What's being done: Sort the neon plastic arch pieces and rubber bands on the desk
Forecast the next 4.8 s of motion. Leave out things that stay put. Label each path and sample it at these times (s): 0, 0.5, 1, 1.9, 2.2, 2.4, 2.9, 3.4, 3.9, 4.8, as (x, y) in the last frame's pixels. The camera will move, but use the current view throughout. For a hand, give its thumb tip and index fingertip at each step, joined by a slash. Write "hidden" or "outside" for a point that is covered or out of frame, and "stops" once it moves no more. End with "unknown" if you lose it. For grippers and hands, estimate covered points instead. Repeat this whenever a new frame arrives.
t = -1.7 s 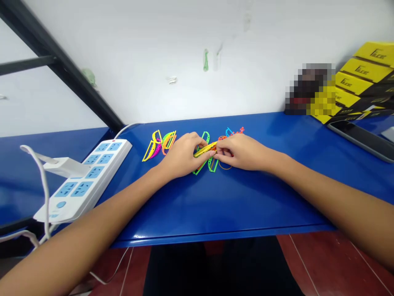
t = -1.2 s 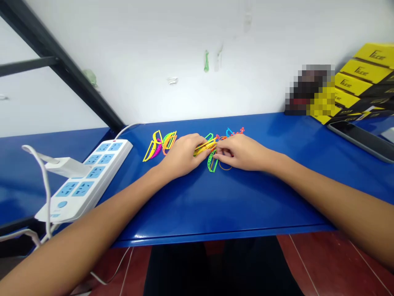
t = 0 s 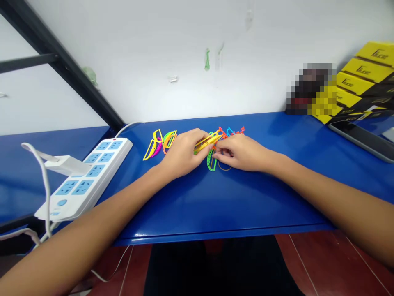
bunch of yellow arch pieces with an orange-tipped dart: (206, 142) (207, 142) (205, 139) (207, 135) (207, 134) (206, 132) (206, 132) (204, 132) (205, 134) (206, 136)
left hand: (211, 145)/(210, 146) (210, 146)/(210, 147) (211, 142)/(209, 143) (218, 142)/(211, 144) (218, 137)/(205, 144) (217, 136)/(204, 141) (215, 135)/(208, 137) (215, 139)/(208, 137) (214, 140)/(208, 140) (215, 133)/(209, 140)
right hand: (215, 156)/(227, 161) (215, 155)/(227, 160) (217, 148)/(221, 153) (214, 130)/(221, 136) (218, 122)/(226, 131) (233, 104)/(238, 114) (243, 150)/(248, 150) (232, 150)/(239, 150) (240, 152)/(246, 151) (229, 143)/(234, 145)

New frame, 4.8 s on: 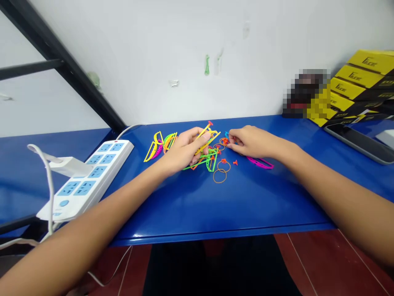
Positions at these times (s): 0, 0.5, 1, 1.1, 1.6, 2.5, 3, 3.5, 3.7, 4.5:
bunch of yellow arch pieces with an orange-tipped dart: (206, 138) (212, 145) (210, 145) (209, 144) (207, 139) stops
left hand: (215, 135)/(209, 142) (216, 136)/(211, 148) (214, 137)/(209, 147) (212, 135)/(208, 145) (208, 131)/(207, 141) stops
right hand: (228, 145)/(233, 147) (230, 144)/(231, 141) (231, 143)/(230, 140) (232, 143)/(232, 142) (231, 142)/(231, 140) (229, 147)/(238, 146) (232, 138)/(240, 142) (226, 137)/(238, 142) (229, 138)/(239, 142) (227, 144)/(229, 145)

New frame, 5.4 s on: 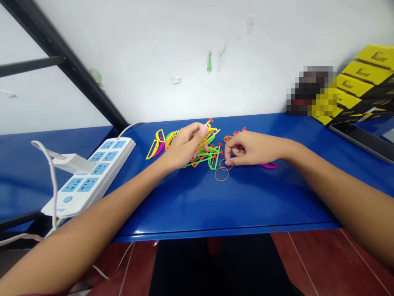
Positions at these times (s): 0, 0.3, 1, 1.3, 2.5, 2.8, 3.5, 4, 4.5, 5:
orange rubber band: (225, 164) (225, 164) (229, 165) (238, 162) (239, 171) (230, 169) (228, 170) hidden hidden hidden
left hand: (211, 126)/(207, 138) (211, 126)/(207, 138) (211, 125)/(207, 138) (213, 126)/(207, 138) (213, 127)/(208, 139) (214, 127)/(208, 139) (215, 128)/(207, 140) (216, 128)/(208, 139) (223, 139)/(216, 147) (223, 140)/(210, 148)
right hand: (228, 164)/(232, 164) (227, 163)/(237, 164) (235, 166)/(238, 163) (244, 162)/(241, 162) (235, 168)/(237, 168) (227, 166)/(233, 167) (229, 166)/(232, 166) (230, 138)/(231, 138) (216, 135)/(222, 144) (218, 145)/(227, 146)

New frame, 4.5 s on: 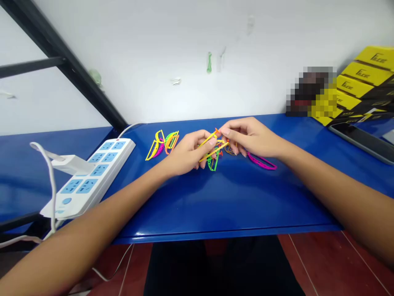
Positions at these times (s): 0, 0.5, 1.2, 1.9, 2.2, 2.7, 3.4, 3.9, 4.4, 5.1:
bunch of yellow arch pieces with an orange-tipped dart: (208, 143) (203, 140) (200, 137) (202, 137) (204, 140) (206, 148) (204, 141) (200, 135) (198, 132) (202, 135)
yellow plastic arch piece: (218, 148) (213, 145) (220, 139) (219, 138) (218, 143) (220, 150) (221, 143) (213, 157) (215, 151) (217, 152)
orange rubber band: hidden hidden hidden hidden hidden hidden hidden hidden (222, 136) (223, 146)
left hand: (223, 140)/(216, 148) (223, 141)/(210, 150) (220, 143)/(209, 152) (224, 149)/(212, 153) (225, 153)/(218, 157) (223, 162)/(219, 163) (226, 154)/(210, 159) (225, 149)/(199, 155) (222, 136)/(198, 149) (219, 142)/(202, 152)
right hand: (215, 136)/(221, 146) (217, 146)/(226, 147) (221, 136)/(230, 140) (215, 135)/(222, 137) (216, 139)/(219, 142) (216, 146)/(216, 146) (217, 139)/(224, 139) (214, 139)/(219, 140) (223, 133)/(229, 134) (228, 141)/(230, 140)

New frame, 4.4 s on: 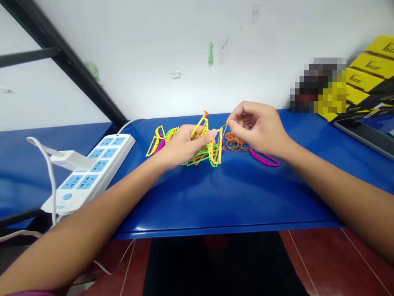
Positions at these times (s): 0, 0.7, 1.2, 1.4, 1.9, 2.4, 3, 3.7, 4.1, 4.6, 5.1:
bunch of yellow arch pieces with an orange-tipped dart: (199, 127) (203, 130) (207, 136) (206, 135) (200, 129) (199, 128) (200, 130) (204, 135) (202, 133) (203, 132) (204, 135)
yellow plastic arch piece: (216, 146) (218, 148) (220, 155) (220, 154) (218, 143) (217, 140) (220, 143) (220, 151) (217, 148) (220, 149) (229, 151)
orange rubber band: (224, 132) (224, 142) (225, 144) hidden hidden hidden hidden hidden hidden hidden hidden
left hand: (224, 131)/(199, 145) (221, 137)/(203, 148) (230, 149)/(202, 152) (228, 145)/(203, 153) (222, 133)/(201, 145) (215, 130)/(202, 142) (220, 135)/(204, 146) (222, 141)/(203, 150) (221, 139)/(206, 146) (223, 140)/(203, 148) (228, 147)/(207, 154)
right hand: (225, 128)/(231, 129) (230, 137)/(231, 136) (229, 138)/(229, 138) (228, 139)/(228, 139) (218, 141)/(221, 137) (209, 150)/(222, 150) (212, 146)/(222, 149) (215, 147)/(219, 147) (215, 143)/(220, 143) (217, 148)/(223, 146) (216, 147)/(221, 142)

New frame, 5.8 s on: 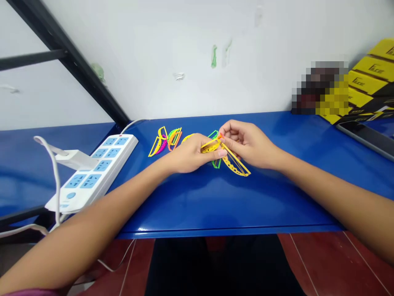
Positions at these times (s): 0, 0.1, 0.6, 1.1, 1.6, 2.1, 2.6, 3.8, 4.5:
bunch of yellow arch pieces with an orange-tipped dart: (211, 146) (206, 138) (180, 117) (185, 119) (191, 122) (190, 121) (191, 123) (203, 134) (205, 135)
yellow plastic arch piece: (235, 161) (231, 151) (209, 119) (213, 124) (217, 130) (218, 130) (217, 132) (218, 146) (218, 148)
orange rubber band: hidden hidden (225, 117) (235, 137) hidden hidden hidden hidden hidden
left hand: (235, 160)/(204, 159) (231, 150)/(202, 153) (203, 115)/(190, 127) unknown
right hand: (211, 145)/(221, 142) (215, 135)/(224, 135) (226, 118)/(235, 119) (234, 128)/(233, 131) (232, 138)/(230, 141) (228, 118)/(226, 130) (220, 142)/(227, 146) (225, 148)/(222, 147) (222, 140)/(222, 145)

